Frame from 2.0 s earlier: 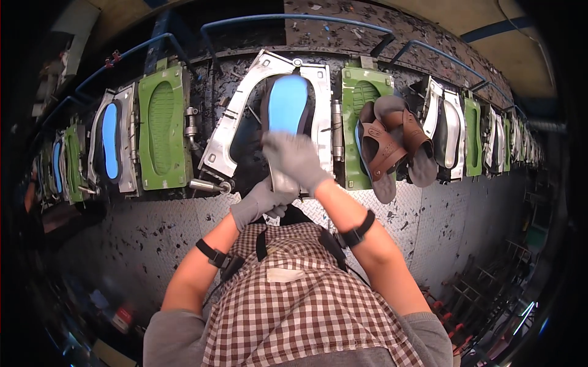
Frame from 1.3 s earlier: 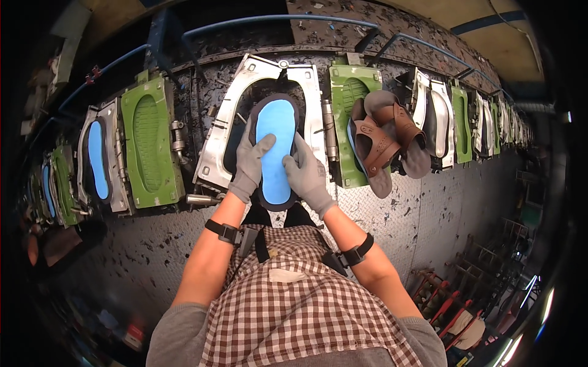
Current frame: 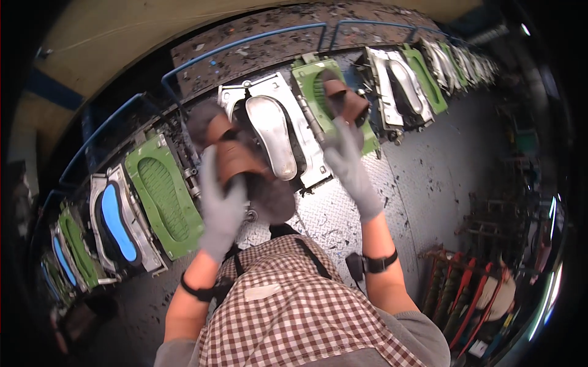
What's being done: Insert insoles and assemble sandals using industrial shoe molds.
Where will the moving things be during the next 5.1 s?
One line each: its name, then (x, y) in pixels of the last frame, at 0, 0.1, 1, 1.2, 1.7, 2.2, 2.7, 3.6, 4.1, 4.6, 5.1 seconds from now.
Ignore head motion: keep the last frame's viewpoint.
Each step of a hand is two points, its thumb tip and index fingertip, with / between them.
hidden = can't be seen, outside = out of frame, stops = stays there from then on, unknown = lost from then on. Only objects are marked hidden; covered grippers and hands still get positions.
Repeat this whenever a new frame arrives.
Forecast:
brown sandal with blue insole: (237, 165) (286, 137) (275, 150) (282, 157) (286, 153) (281, 133) (285, 128) stops
brown sandal with blue insole: (344, 103) (349, 107) (349, 107) (349, 107) (349, 107) (349, 107) (382, 94) (413, 74) (420, 100) (419, 90) (412, 84)
silver shoe last: (405, 87) (405, 87) (405, 87) (405, 87) (405, 87) (405, 87) (405, 87) (407, 117) hidden hidden hidden
left hand: (240, 175)/(217, 148) (280, 163)/(258, 134) (252, 177)/(264, 174) (257, 161)/(264, 158) (281, 132)/(264, 120) (282, 120)/(256, 115) (374, 102)/(359, 82) (409, 114)/(401, 110) (416, 121)/(408, 119) (402, 86)/(393, 88) (392, 103)/(380, 103)
right hand: (325, 152)/(336, 125) (312, 168)/(310, 151) (288, 192)/(277, 182) (293, 182)/(286, 163) (296, 161)/(298, 148) (310, 130)/(315, 131) (396, 119)/(389, 108) (409, 99)/(403, 95) (422, 115)/(416, 112) (412, 101)/(408, 88) (434, 106)/(427, 96)

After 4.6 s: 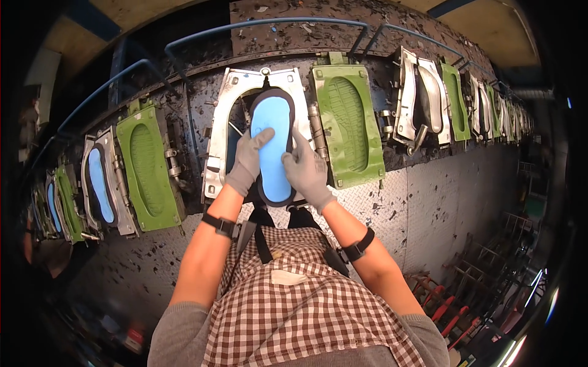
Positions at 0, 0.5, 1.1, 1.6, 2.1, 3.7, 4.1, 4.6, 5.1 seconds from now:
brown sandal with blue insole: (273, 147) (249, 131) (67, 200) stops
left hand: (267, 131)/(269, 128) (254, 153)/(250, 146) (366, 177)/(360, 181) (464, 168)/(459, 169) (490, 220)/(486, 218) (515, 290)/(514, 288) (508, 289)/(509, 289) (512, 248)/(513, 242) (511, 241)/(508, 238)
right hand: (283, 157)/(293, 131) (334, 170)/(328, 150) (458, 246)/(456, 242) (467, 256)/(464, 256) (456, 270)/(453, 269) (483, 269)/(482, 269) (478, 280)/(475, 280) (485, 257)/(483, 257) (509, 238)/(507, 232)

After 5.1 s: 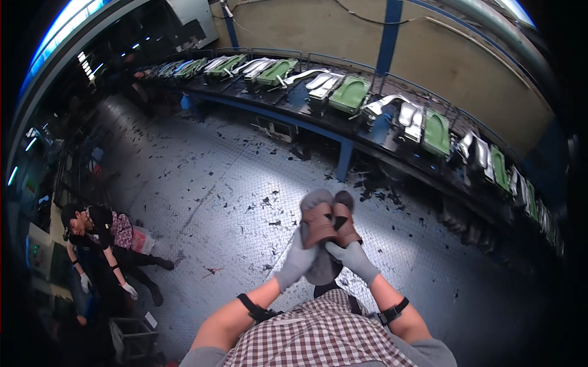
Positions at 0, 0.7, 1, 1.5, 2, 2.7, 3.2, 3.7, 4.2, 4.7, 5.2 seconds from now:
brown sandal with blue insole: (318, 234) (181, 252) (172, 166) (196, 81) (226, 63) (222, 56) (209, 70) (214, 68) (216, 65) (217, 55) (217, 55)
brown sandal with blue insole: (345, 225) (273, 113) (284, 74) (278, 69) (278, 69) (278, 69) (278, 69) (278, 69) (278, 69) (279, 68) (264, 58)
left hand: (323, 245)/(314, 226) (178, 245)/(179, 242) (168, 164)/(172, 165) (194, 80)/(195, 82) (206, 65)/(206, 68) (212, 66)/(215, 71) (210, 65)/(213, 70) (217, 61)/(222, 63) (220, 60)/(225, 58) (244, 62)/(250, 65) (252, 71)/(256, 72)
right hand: (330, 248)/(334, 239) (265, 102)/(266, 107) (267, 64)/(276, 68) (216, 69)/(219, 67) (226, 65)/(229, 65) (215, 62)/(218, 61) (209, 69)/(216, 69) (214, 69)/(221, 68) (223, 64)/(230, 63) (275, 78)/(283, 81) (254, 65)/(257, 64)

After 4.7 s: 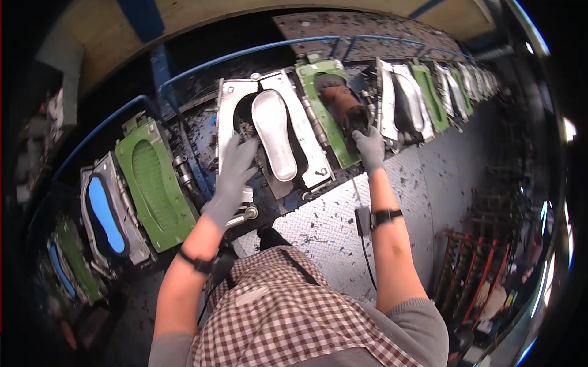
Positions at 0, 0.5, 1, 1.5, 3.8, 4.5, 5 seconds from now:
brown sandal with blue insole: (344, 106) (283, 100) (264, 155) (279, 145) hidden hidden hidden
silver shoe last: (274, 134) (275, 165) hidden hidden hidden hidden hidden
left hand: (248, 155)/(242, 138) (276, 150)/(265, 138) (280, 191)/(275, 179) (271, 129)/(258, 117) (477, 163)/(473, 164) (497, 162)/(494, 161) (492, 167)/(489, 167)
right hand: (353, 132)/(364, 127) (270, 134)/(265, 122) (277, 189)/(268, 179) (289, 150)/(290, 128) (475, 212)/(475, 212) (508, 215)/(507, 220) (495, 218)/(494, 219)

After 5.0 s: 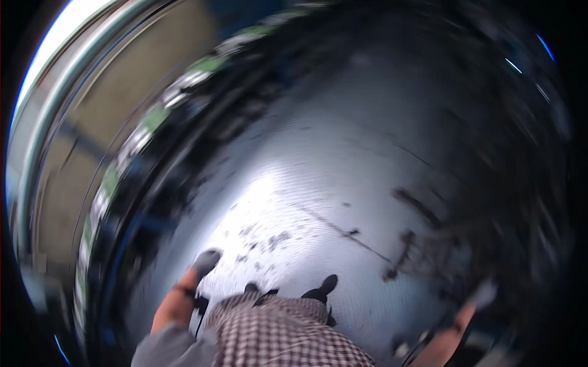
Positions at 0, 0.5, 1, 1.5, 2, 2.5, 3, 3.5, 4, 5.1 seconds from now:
black sandal with blue insole: hidden (268, 217) (108, 314) outside (100, 348) (78, 310) (74, 303) (79, 309) (85, 317) (83, 311)
black sandal with blue insole: hidden (277, 200) (127, 296) (98, 287) (85, 279) stops
left hand: (217, 255)/(217, 258) (174, 280)/(177, 275) (118, 309)/(119, 310) outside (105, 349)/(106, 349) (83, 322)/(84, 323) (84, 310)/(87, 310) (88, 316)/(92, 316) (85, 313)/(88, 312) (88, 325)/(87, 321)
right hand: (481, 272)/(482, 272) (274, 224)/(277, 219) (115, 301)/(118, 301) (88, 290)/(90, 288) (87, 317)/(88, 315) (83, 308)/(83, 307) (76, 302)/(77, 299) (86, 317)/(85, 315) (88, 317)/(89, 312) (85, 308)/(85, 308)

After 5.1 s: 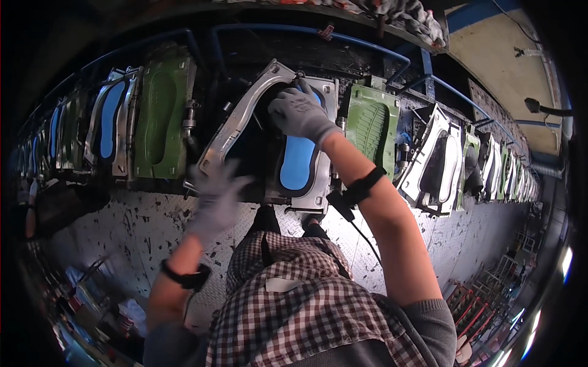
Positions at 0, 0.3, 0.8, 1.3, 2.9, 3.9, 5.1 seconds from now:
black sandal with blue insole: (472, 172) (472, 172) (472, 172) (472, 172) (472, 172) (473, 160) (418, 171)
silver shoe last: (450, 168) (450, 168) (450, 168) (450, 168) (450, 168) (424, 153) hidden
hinged silver mold frame: (236, 124) (251, 139) (268, 131) stops
left hand: (238, 193)/(247, 174) (234, 211)/(249, 206) (276, 181)/(285, 164) (275, 200)/(282, 190) (230, 151)/(236, 146) (426, 148)/(409, 135) (428, 164)/(414, 155)
right hand: (279, 115)/(273, 112) (278, 112)/(269, 99) (301, 194)/(293, 174) (295, 196)/(294, 184) (278, 102)/(283, 90) (479, 180)/(482, 173) (432, 180)/(434, 168)

